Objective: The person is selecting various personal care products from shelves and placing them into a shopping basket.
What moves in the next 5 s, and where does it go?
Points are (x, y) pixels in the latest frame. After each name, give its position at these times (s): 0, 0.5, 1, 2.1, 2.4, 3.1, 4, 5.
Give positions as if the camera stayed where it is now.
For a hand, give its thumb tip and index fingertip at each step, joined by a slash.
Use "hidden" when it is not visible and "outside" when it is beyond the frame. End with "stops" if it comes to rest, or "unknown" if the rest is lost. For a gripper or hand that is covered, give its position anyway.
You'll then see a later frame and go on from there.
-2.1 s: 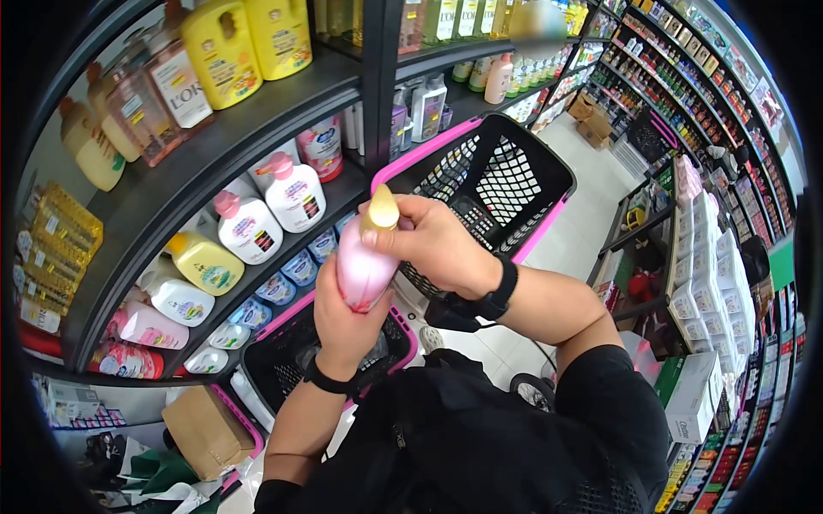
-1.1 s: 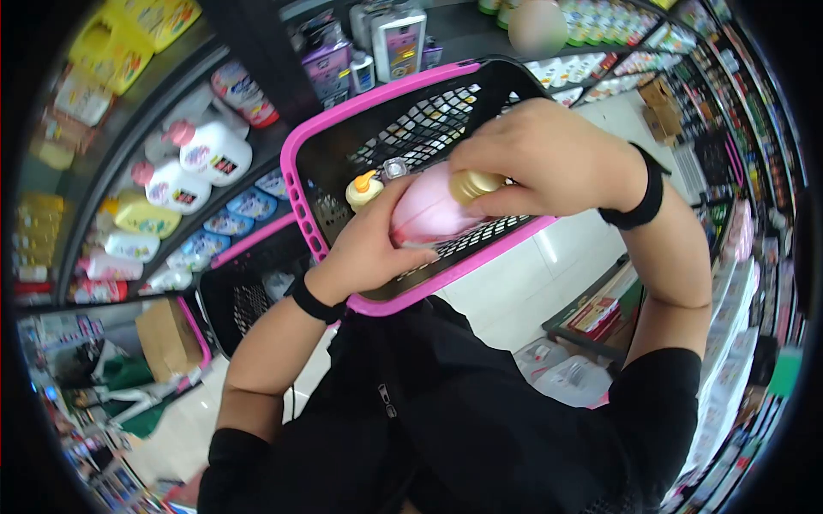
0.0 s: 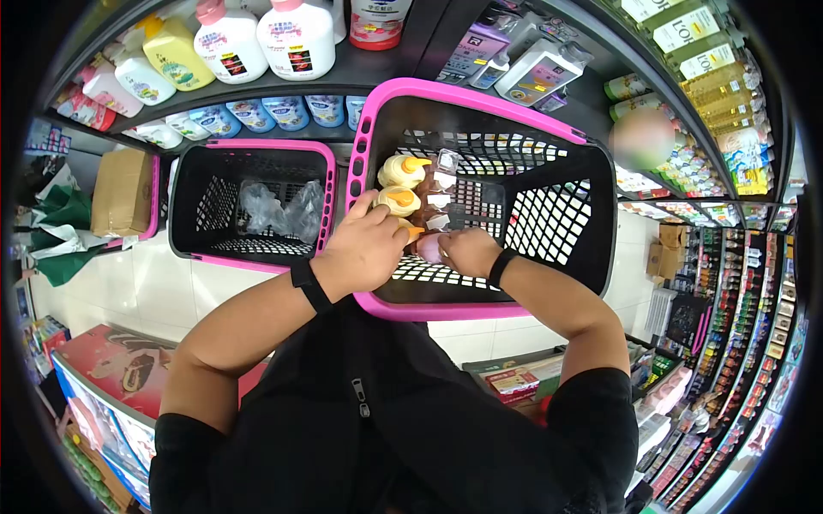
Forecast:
white bottle with pink pump: (297, 41) (297, 41) (297, 41) (252, 73) (265, 156) (510, 244) (462, 236) (473, 242)
left hand: (396, 253)/(398, 237) (400, 255)/(403, 235) (349, 257)/(353, 243) (214, 119)/(232, 117) (209, 139)/(248, 137) (448, 306)/(456, 267) (421, 282)/(416, 274) (255, 253)/(258, 243)
right hand: (446, 259)/(450, 249) (432, 259)/(435, 248) (411, 165)/(415, 147) (233, 57)/(256, 20) (195, 142)/(218, 68) (533, 244)/(543, 221) (477, 246)/(477, 223) (219, 59)/(229, 18)

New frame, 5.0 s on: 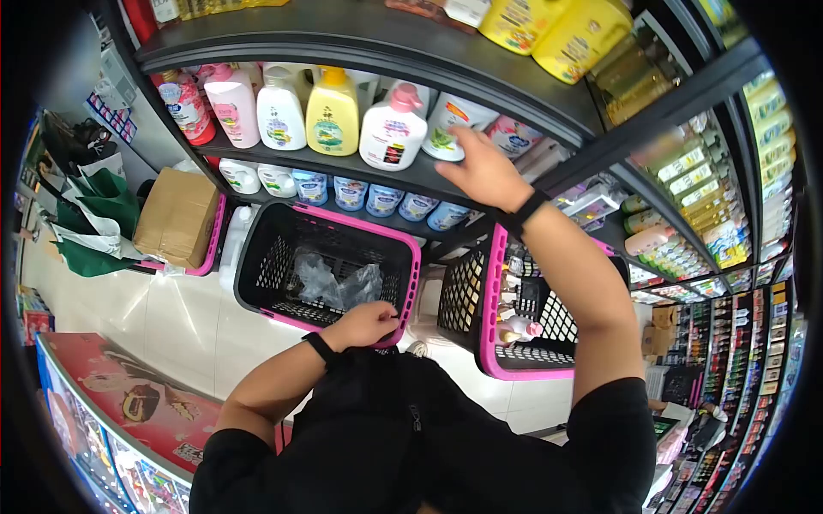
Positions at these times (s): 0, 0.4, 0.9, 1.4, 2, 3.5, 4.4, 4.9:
white bottle with pink pump: (392, 132) (391, 133) (384, 181) (469, 256) (584, 315) (517, 307) stops
yellow pump bottle: (332, 116) (332, 116) (332, 116) (332, 116) (332, 116) (332, 116) (328, 117) (316, 140)
left hand: (397, 325)/(393, 317) (332, 289)/(335, 283) (344, 177)/(355, 181) (425, 233)/(435, 223) (543, 346)/(546, 319) (520, 354)/(519, 348) (278, 296)/(282, 292) (282, 263)/(282, 256)
right hand: (444, 165)/(455, 132) (386, 110)/(398, 97) (391, 176)/(404, 155) (512, 280)/(533, 256) (613, 320)/(621, 304) (540, 291)/(543, 275) (325, 109)/(346, 73) (308, 148)/(332, 104)

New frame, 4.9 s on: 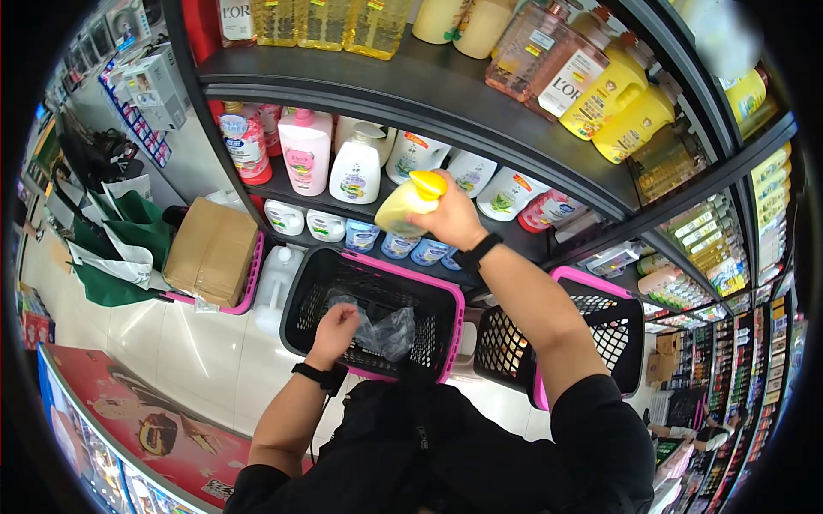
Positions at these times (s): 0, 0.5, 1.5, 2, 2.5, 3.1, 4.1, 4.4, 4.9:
yellow pump bottle: (408, 206) (477, 336) (638, 345) (592, 325) (555, 327) (555, 326) hidden hidden (558, 328)
white bottle with white pump: (355, 168) (355, 168) (355, 168) (355, 168) (355, 168) (355, 168) (355, 168) (356, 169) (366, 240)
left hand: (358, 318)/(354, 310) (457, 373)/(456, 326) (591, 369)/(591, 342) (571, 387)/(572, 372) (568, 385)/(564, 374) (568, 386)/(566, 374) (388, 339)/(385, 330) (310, 328)/(306, 322) (341, 284)/(316, 236)
right hand: (409, 217)/(430, 175) (509, 359)/(519, 304) (653, 342)/(659, 326) (599, 323)/(604, 314) (561, 330)/(564, 320) (561, 332)/(564, 316) (415, 209)/(424, 181) (354, 176)/(372, 146) (368, 249)/(378, 216)

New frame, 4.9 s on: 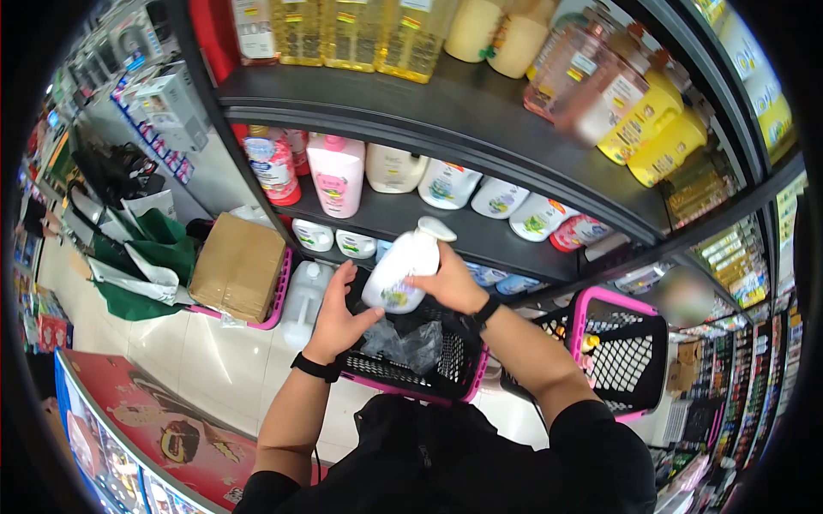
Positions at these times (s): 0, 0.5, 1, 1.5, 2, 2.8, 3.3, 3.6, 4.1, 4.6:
white bottle with white pump: (403, 269) (509, 376) (641, 363) (634, 336) (617, 336) (596, 384) (588, 386) hidden hidden hidden
left hand: (378, 314)/(352, 266) (507, 404)/(502, 362) (622, 380)/(634, 345) (592, 393)/(594, 381) (591, 388)/(590, 383) stops
right hand: (406, 280)/(415, 245) (543, 383)/(553, 320) (667, 374)/(675, 358) (640, 341)/(645, 331) (624, 340)/(629, 331) (605, 385)/(603, 375) (597, 395)/(595, 379) (585, 396)/(583, 378) (581, 394)/(576, 374) (586, 395)/(586, 379)

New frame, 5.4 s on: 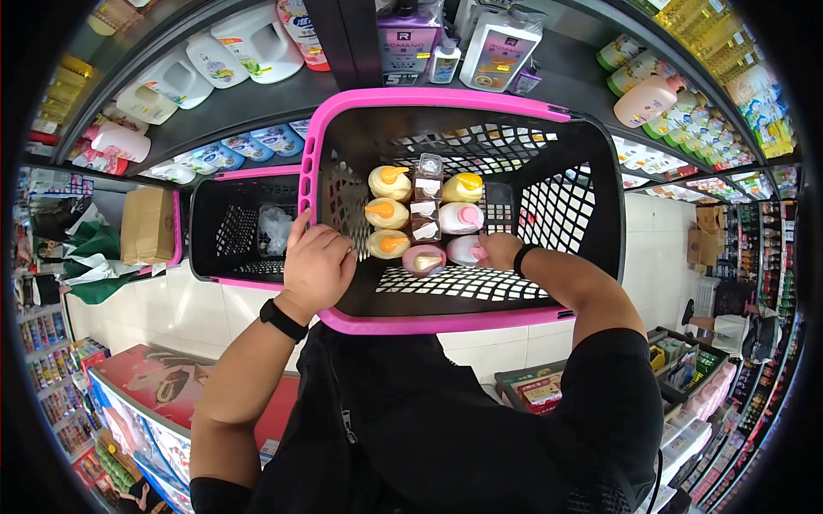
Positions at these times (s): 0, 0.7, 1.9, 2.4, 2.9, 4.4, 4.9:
pale pink bottle with pink pump: (118, 141) (118, 141) (118, 141) (115, 142) (116, 146) (258, 329) (538, 228)
left hand: (351, 253)/(349, 249) (349, 253)/(347, 250) (127, 188)/(114, 186) (118, 152)/(117, 135) (124, 150)/(121, 143) (314, 309)/(297, 195) (358, 301)/(357, 277)
right hand: (481, 268)/(484, 246) (511, 267)/(512, 250) (283, 288)/(280, 262) (251, 314)/(248, 290) (229, 299)/(224, 279) (288, 354)/(272, 300) (557, 222)/(563, 206)

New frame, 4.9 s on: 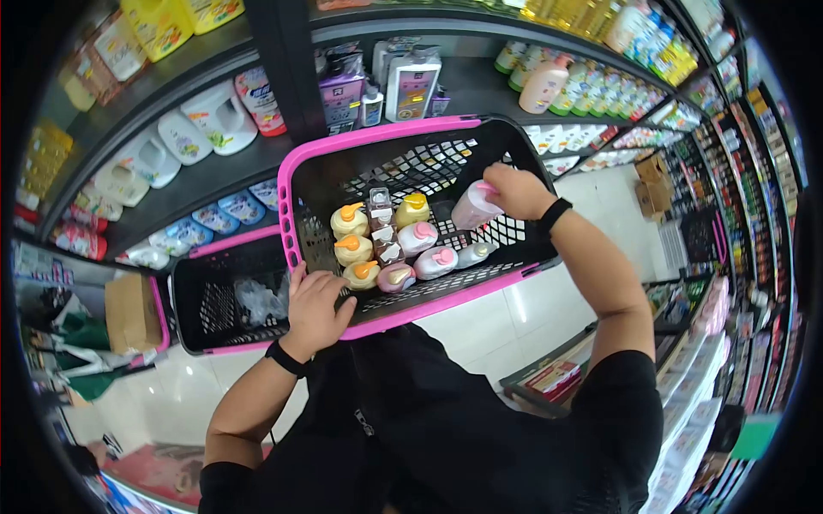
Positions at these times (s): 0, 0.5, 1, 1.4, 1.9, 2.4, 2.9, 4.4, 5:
pale pink bottle with pink pump: (476, 206) (464, 232) (459, 233) (427, 241) stops
red-pink floral bottle with gold pump: (77, 242) (77, 242) (77, 242) (77, 242) (77, 242) (77, 242) (77, 242) (142, 317) (129, 300)
left hand: (351, 305)/(345, 284) (346, 296)/(343, 285) (346, 298)/(341, 287) (333, 315)/(329, 297) (124, 275)/(112, 271) (70, 251)/(71, 243) (73, 248)/(74, 238) (148, 341)/(166, 325) (131, 302)/(150, 286)
right hand: (491, 198)/(491, 185) (478, 226)/(475, 222) (474, 231)/(471, 221) (348, 226)/(340, 209) (279, 257)/(272, 242) (267, 272)/(254, 243) (129, 235)/(123, 221) (128, 324)/(126, 284) (113, 308)/(117, 291)

